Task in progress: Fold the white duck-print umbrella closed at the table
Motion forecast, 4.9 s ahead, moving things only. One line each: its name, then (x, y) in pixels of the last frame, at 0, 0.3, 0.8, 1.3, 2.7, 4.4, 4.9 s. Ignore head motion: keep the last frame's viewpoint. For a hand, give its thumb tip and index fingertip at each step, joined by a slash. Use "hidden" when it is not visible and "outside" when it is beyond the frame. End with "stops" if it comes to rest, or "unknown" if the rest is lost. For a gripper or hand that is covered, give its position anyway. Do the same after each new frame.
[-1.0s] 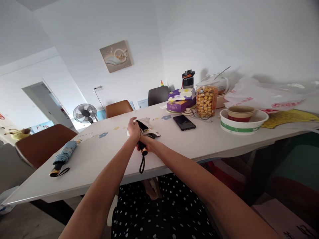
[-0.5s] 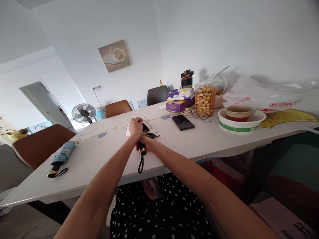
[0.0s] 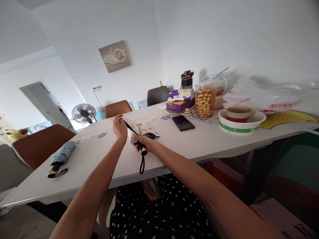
white duck-print umbrella: (141, 133) (140, 134) (139, 133) (140, 133) (131, 133) (128, 135) (127, 136)
left hand: (120, 121)/(123, 116) (115, 135)/(117, 132) (114, 139)/(116, 135) (116, 140)/(116, 136) unknown
right hand: (131, 139)/(133, 140) (130, 141)/(133, 141) (132, 142)/(134, 141) (134, 131)/(135, 138) (129, 145)/(131, 144) (127, 144)/(130, 146) unknown

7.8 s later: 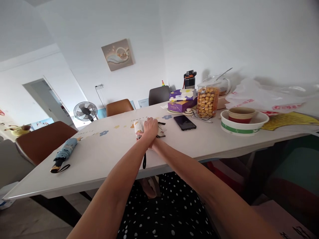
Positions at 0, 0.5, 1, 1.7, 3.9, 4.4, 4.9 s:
left hand: (159, 124)/(157, 125) (125, 133)/(124, 133) (118, 133)/(120, 133) (121, 136)/(116, 132) (160, 135)/(157, 132) (144, 114)/(145, 115) (120, 133)/(122, 130)

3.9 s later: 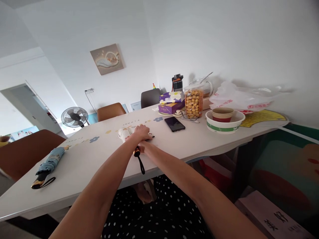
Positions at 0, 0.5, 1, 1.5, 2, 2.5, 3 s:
white duck-print umbrella: (134, 137) (133, 136) (131, 134) (133, 132) (130, 133) (122, 141) (118, 138)
left hand: (152, 138)/(149, 134) (134, 118)/(136, 118) (110, 139)/(112, 135) (115, 141)/(118, 139) (125, 130)/(125, 126) (115, 132)/(112, 130) (106, 133)/(111, 129)

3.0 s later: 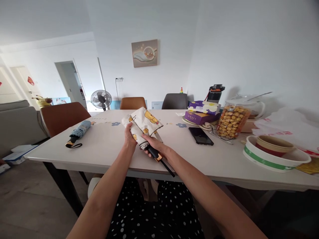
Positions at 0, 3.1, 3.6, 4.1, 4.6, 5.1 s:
white duck-print umbrella: (143, 131) (153, 134) (154, 134) (153, 131) stops
left hand: (133, 122)/(137, 120) (175, 135)/(173, 132) (160, 116)/(160, 120) (136, 125)/(134, 126) (131, 135)/(131, 131) (151, 124)/(149, 123)

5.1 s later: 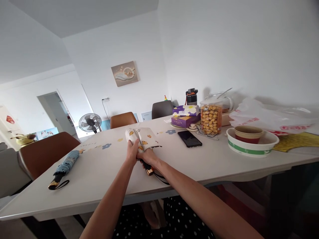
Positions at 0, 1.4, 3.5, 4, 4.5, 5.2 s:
white duck-print umbrella: (140, 145) (146, 146) (146, 148) (140, 146) (138, 148) (136, 150)
left hand: (139, 139)/(137, 139) (135, 148)/(131, 147) (155, 135)/(156, 133) (124, 143)/(126, 139) (124, 159)/(125, 155) (133, 136)/(133, 138)

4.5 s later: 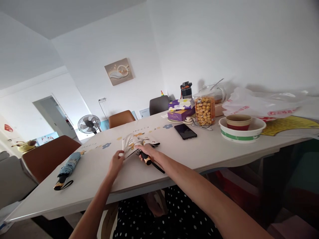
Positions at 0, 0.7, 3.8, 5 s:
left hand: (124, 157)/(125, 153) (131, 134)/(131, 136) (134, 137)/(135, 133) (127, 139)/(125, 138)
right hand: (135, 147)/(139, 150) (133, 155)/(136, 153) (139, 143)/(139, 147) (131, 153)/(135, 152)

